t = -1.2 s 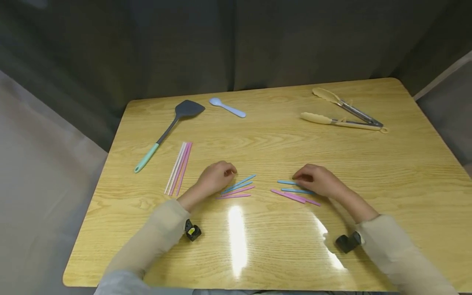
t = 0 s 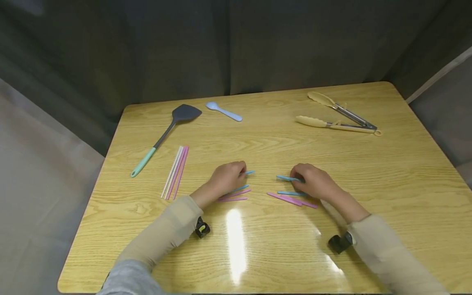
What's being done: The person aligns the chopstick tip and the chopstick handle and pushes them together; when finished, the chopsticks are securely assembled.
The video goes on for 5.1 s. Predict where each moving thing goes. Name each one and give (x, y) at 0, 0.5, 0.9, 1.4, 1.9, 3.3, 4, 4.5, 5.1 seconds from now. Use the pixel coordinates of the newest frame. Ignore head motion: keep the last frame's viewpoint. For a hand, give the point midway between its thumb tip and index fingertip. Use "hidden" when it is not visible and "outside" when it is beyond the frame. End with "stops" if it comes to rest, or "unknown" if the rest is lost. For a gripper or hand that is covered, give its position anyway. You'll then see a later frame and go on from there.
blue chopstick tip: (248, 173) (249, 161) (251, 158) (257, 159) (260, 159) (258, 162) (261, 166) (234, 164) (187, 162)
blue chopstick handle: (291, 179) (290, 166) (289, 162) (291, 160) (290, 160) (284, 164) (284, 165) (259, 149) (192, 147)
left hand: (251, 173) (255, 162) (257, 160) (261, 160) (263, 161) (263, 164) (265, 168) (241, 166) (193, 167)
right hand: (297, 180) (296, 167) (293, 163) (294, 161) (293, 162) (287, 166) (288, 166) (296, 163) (299, 191)

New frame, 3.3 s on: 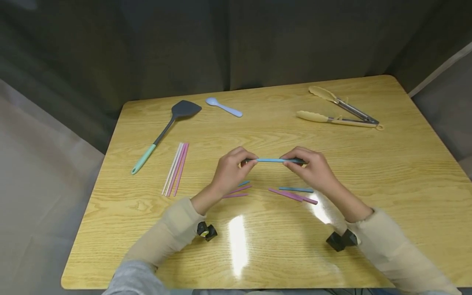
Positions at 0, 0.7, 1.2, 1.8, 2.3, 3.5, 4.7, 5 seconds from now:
blue chopstick tip: (259, 160) (262, 163) (235, 161) (187, 160) (182, 167) (179, 178) stops
blue chopstick handle: (285, 161) (286, 162) (260, 145) (192, 144) (187, 150) stops
blue chopstick tip: (243, 184) (243, 184) (243, 184) (243, 184) (243, 184) (241, 182) (253, 160) (255, 161)
blue chopstick handle: (296, 189) (296, 189) (296, 189) (296, 189) (293, 188) (294, 186) (292, 160) (290, 160)
left hand: (264, 161) (265, 164) (241, 163) (194, 165) (190, 170) (247, 180) (263, 159) (264, 159)
right hand: (288, 163) (289, 163) (297, 160) (300, 187) (300, 189) (301, 187) (297, 160) (295, 160)

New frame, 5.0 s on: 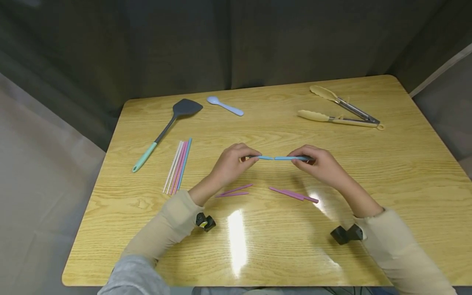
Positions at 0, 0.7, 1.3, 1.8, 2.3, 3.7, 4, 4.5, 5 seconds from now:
blue chopstick tip: (260, 157) (259, 158) (258, 159) (258, 155) (258, 158) (190, 158) (187, 162) (182, 175) (182, 175)
blue chopstick handle: (291, 158) (290, 158) (289, 159) (289, 155) (289, 156) (195, 144) (191, 148) stops
left hand: (265, 158) (266, 159) (267, 159) (265, 157) (264, 161) (196, 163) (192, 167) (216, 172) (247, 189)
right hand: (296, 159) (294, 160) (292, 160) (291, 156) (289, 157) (296, 185) (296, 186) (294, 188) (293, 190)

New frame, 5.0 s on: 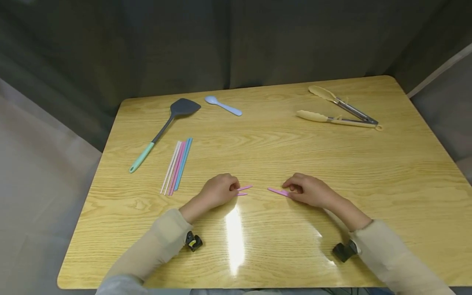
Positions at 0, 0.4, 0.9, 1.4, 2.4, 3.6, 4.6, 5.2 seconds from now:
pink chopstick tip: (240, 189) (241, 188) (242, 188) (244, 181) (249, 165) (255, 164) stops
pink chopstick handle: (287, 193) (286, 193) (289, 194) (294, 188) (293, 167) (286, 163) (285, 162) (283, 161)
left hand: (245, 190) (245, 188) (246, 187) (249, 181) (256, 164) (263, 162) (264, 162) (257, 164)
right hand: (292, 190) (291, 189) (293, 187) (296, 185) (292, 165) (290, 163) stops

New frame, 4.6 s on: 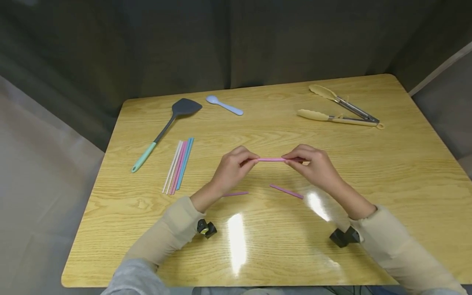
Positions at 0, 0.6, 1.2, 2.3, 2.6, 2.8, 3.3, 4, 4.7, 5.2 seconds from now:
pink chopstick tip: (260, 160) (256, 160) (207, 156) (187, 161) (188, 158) (182, 172) stops
pink chopstick handle: (285, 160) (283, 158) (221, 138) (193, 146) stops
pink chopstick tip: (235, 194) (235, 194) (235, 194) (235, 194) (235, 194) (235, 194) (233, 193) (237, 182) (239, 156) (245, 148)
pink chopstick handle: (286, 192) (286, 192) (286, 192) (289, 184) (291, 180) (291, 177) (293, 173) (293, 168) (296, 153) (291, 147)
left hand: (265, 160) (258, 163) (210, 163) (192, 171) (197, 170) (215, 173) (241, 193) (245, 183) (247, 155) (253, 147)
right hand: (290, 161) (292, 159) (292, 180) (294, 184) (297, 180) (297, 178) (299, 173) (299, 168) (301, 154) (297, 147)

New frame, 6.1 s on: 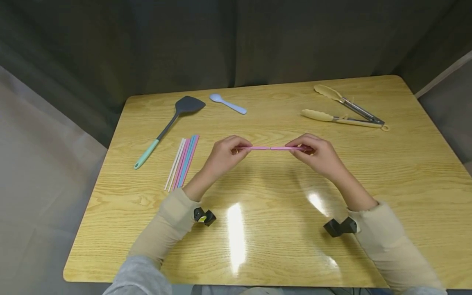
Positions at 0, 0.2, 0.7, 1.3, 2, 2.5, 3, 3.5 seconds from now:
pink chopstick tip: (254, 148) (255, 149) (256, 149) (257, 152) (257, 153) (251, 156) (205, 150) (192, 158)
pink chopstick handle: (289, 148) (288, 149) (288, 149) (287, 152) (288, 152) (285, 153) (221, 131) (198, 143)
left hand: (258, 149) (259, 150) (260, 150) (261, 152) (259, 154) (249, 158) (208, 157) (195, 166)
right hand: (294, 149) (294, 150) (294, 150) (292, 153) (291, 153) (297, 151) (309, 162) (310, 166)

